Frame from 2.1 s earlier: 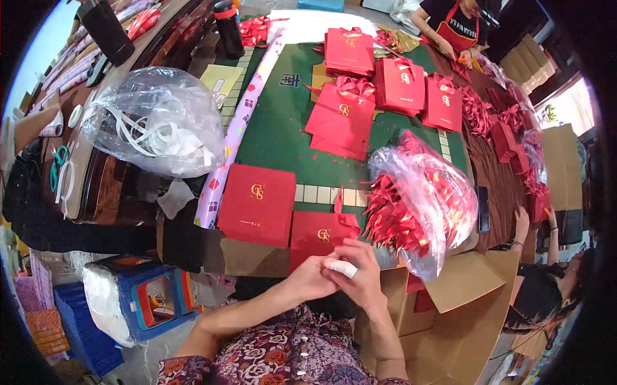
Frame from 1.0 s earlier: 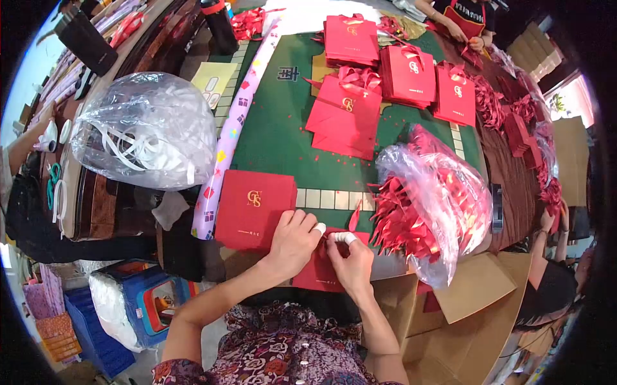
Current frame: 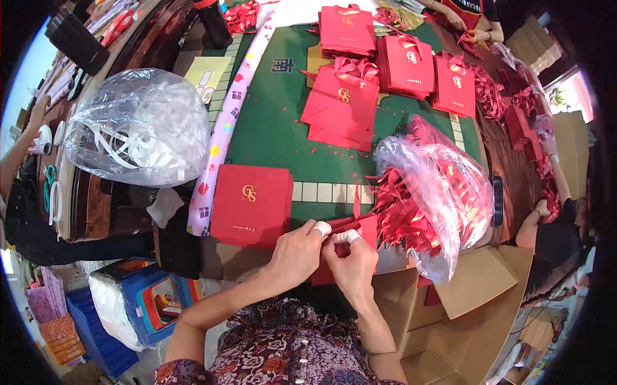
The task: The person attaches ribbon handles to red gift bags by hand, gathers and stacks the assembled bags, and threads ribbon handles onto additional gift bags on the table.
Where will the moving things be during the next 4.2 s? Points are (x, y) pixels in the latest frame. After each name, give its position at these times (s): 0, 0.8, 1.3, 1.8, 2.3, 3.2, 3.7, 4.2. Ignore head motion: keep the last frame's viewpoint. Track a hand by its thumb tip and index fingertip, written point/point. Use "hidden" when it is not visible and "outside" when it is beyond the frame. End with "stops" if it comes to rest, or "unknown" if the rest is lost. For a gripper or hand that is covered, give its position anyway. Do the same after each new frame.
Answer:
red gift bag: (335, 252) (335, 251) (335, 254) (334, 256) (333, 256) (336, 247) (325, 240) (335, 242)
red ribbon handle: (355, 214) (357, 221) (343, 248) (342, 254) (342, 247) (354, 223) (328, 201) (328, 201)
left hand: (321, 238)/(323, 231) (325, 236)/(320, 226) (323, 242)/(321, 234) (324, 217)/(317, 210) (330, 206)/(321, 199) (322, 243)/(324, 204) (308, 234)/(295, 198) (334, 244)/(337, 217)
right hand: (330, 243)/(337, 239) (349, 229)/(353, 223) (332, 225)/(334, 230) (360, 185)/(363, 190) (347, 202)/(352, 199) (364, 162)/(361, 164) (362, 181)/(378, 167) (350, 214)/(348, 209)

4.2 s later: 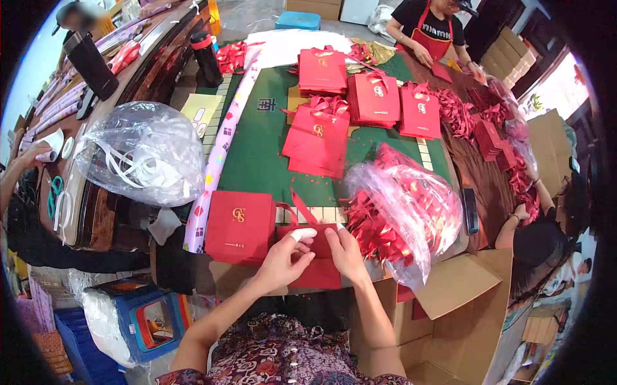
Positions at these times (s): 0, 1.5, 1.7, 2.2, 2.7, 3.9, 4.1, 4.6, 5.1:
red gift bag: (314, 256) (310, 258) (313, 259) (312, 260) (305, 263) (284, 245) (284, 245) (284, 245) (284, 238)
red ribbon handle: hidden (333, 243) (332, 244) (328, 240) (339, 255) (315, 245) (312, 227) (306, 222) (313, 217)
left hand: (312, 255)/(313, 232) (313, 241)/(314, 230) (314, 243)/(317, 231) (318, 242)/(317, 230) (322, 252)/(321, 246) (326, 261)/(321, 246) (325, 250)/(326, 238) (292, 228)/(298, 225) (287, 247)/(286, 233)
right hand: (324, 230)/(323, 226) (325, 243)/(330, 240) (326, 242)/(331, 242) (331, 234)/(332, 231) (328, 241)/(332, 239) (307, 225)/(311, 219) (299, 227)/(301, 223) (327, 231)/(324, 224) (333, 248)/(339, 238)

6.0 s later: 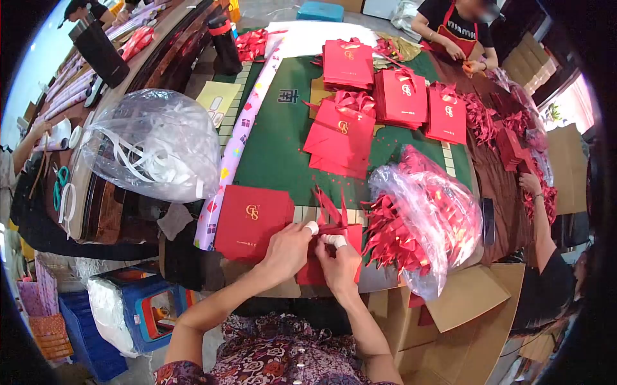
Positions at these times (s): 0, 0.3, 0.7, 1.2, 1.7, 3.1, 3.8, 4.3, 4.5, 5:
red gift bag: (325, 257) (331, 260) (331, 270) (328, 274) (330, 272) (336, 266) (343, 128) (346, 150) stops
red gift bag: (253, 221) (253, 221) (253, 221) (253, 221) (253, 221) (253, 221) (253, 221) (253, 221) (255, 233) (315, 259)
red ribbon handle: (324, 203) (324, 203) (324, 203) (324, 203) (324, 203) (359, 224) hidden hidden hidden hidden
red ribbon handle: (339, 223) (342, 221) (334, 245) (340, 238) (341, 237) (350, 230) (347, 103) (352, 126) stops
red ribbon handle: hidden hidden hidden hidden hidden hidden hidden hidden (369, 227) (361, 240)
left hand: (306, 240)/(308, 232) (317, 241)/(314, 232) (325, 247)/(319, 236) (319, 249)/(318, 242) (325, 225)/(317, 217) (323, 260)/(317, 229) (327, 117)/(315, 95) (273, 189)/(270, 166) (261, 208)/(257, 190) (323, 241)/(320, 226)
right hand: (318, 243)/(324, 237) (324, 242)/(330, 237) (337, 230)/(339, 228) (336, 209)/(337, 210) (343, 223)/(349, 219) (366, 188)/(364, 191) (372, 235)/(368, 224) (368, 234)/(369, 227) (359, 242)/(361, 235) (336, 251)/(339, 247)

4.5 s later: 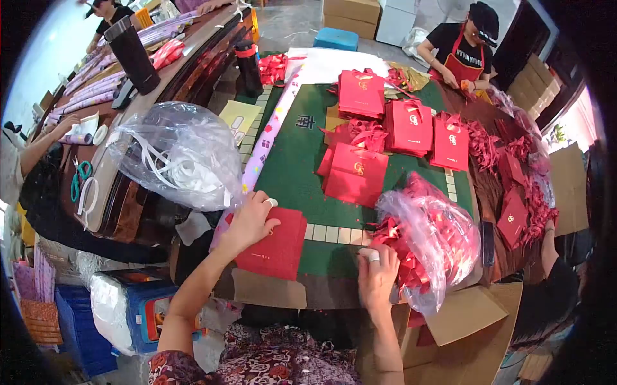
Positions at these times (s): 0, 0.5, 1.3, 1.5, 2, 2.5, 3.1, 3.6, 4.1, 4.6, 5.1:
red gift bag: (271, 244) (326, 269) (335, 270) (337, 271) (339, 270) (338, 272) (338, 278) (343, 280) (339, 270) (328, 261) (328, 261)
red ribbon handle: (374, 244) (366, 256) (358, 263) (358, 263) (357, 266) (357, 263) (359, 269) (358, 263) (359, 252) (346, 263) (341, 238)
left hand: (276, 223)/(273, 206) (332, 256)/(330, 242) (335, 258)/(341, 249) (335, 259)/(342, 252) (336, 260)/(342, 253) (338, 259)/(341, 251) (347, 267)/(344, 261) (354, 271)/(346, 261) (345, 246)/(340, 239) (347, 280)/(351, 270) (334, 276)/(344, 273)
right hand: (364, 258)/(366, 251) (344, 265)/(346, 261) (350, 260)/(354, 257) (348, 259)/(354, 256) (349, 262)/(356, 258) (352, 260)/(357, 255) (355, 260)/(357, 256) (359, 233)/(361, 232) (357, 260)/(366, 255) (353, 234)/(356, 234) (319, 297)/(317, 285)

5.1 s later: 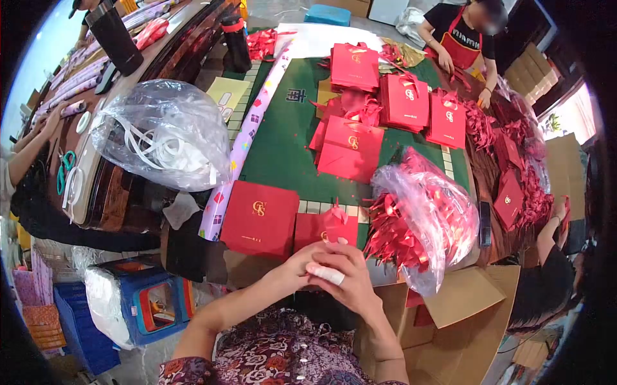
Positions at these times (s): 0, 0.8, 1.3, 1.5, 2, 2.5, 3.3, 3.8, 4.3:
red gift bag: (325, 237) (319, 245) (320, 251) (322, 256) (326, 263) (322, 279) (327, 273) stops
red ribbon handle: (336, 216) (337, 218) (338, 222) (340, 223) (335, 228) (322, 265) (324, 258) (323, 260) (330, 250)
left hand: (330, 256)/(341, 252) (304, 227)/(308, 212) (306, 229)/(309, 224) (309, 232)/(311, 229) (307, 245)/(306, 242) (312, 254)/(310, 247) (316, 235)/(314, 228) (329, 226)/(321, 219) (336, 232)/(332, 222)
right hand: (315, 279)/(313, 266) (320, 233)/(324, 228) (321, 236)/(324, 235) (322, 239)/(325, 238) (317, 251)/(321, 247) (321, 242)/(325, 243) (344, 223)/(350, 223) (346, 221)/(347, 223) (348, 222)/(344, 220)

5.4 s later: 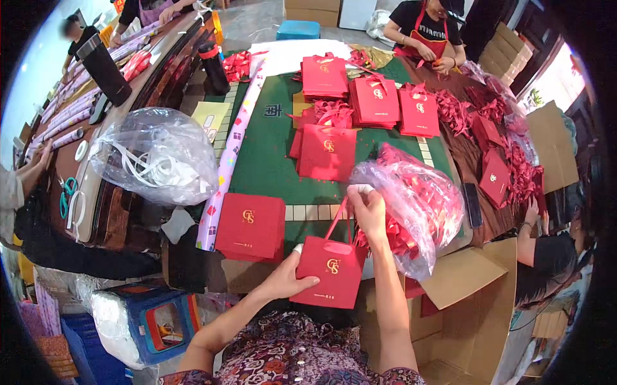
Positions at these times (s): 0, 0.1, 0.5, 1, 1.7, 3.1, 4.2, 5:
red gift bag: (329, 272) (324, 263) (317, 253) (320, 260) (318, 262) (323, 265) (323, 253) (317, 251)
red ribbon handle: (338, 229) (334, 219) (313, 201) stops
red ribbon handle: hidden hidden hidden (359, 241) (361, 242) (339, 250) (345, 235) (332, 244)
left hand: (318, 280)/(311, 242) (315, 270)/(304, 239) (334, 282)/(322, 242) (327, 257)/(327, 235) (320, 248)/(321, 231) (326, 249)/(328, 239) (327, 230)/(322, 224) (323, 241)/(331, 238)
right hand: (351, 189)/(349, 191) (360, 190)/(364, 183) (324, 233)/(325, 220) (365, 237)/(359, 232) (329, 259)/(331, 251) (346, 233)/(347, 231) (356, 242)/(364, 237) (338, 218)/(338, 209)

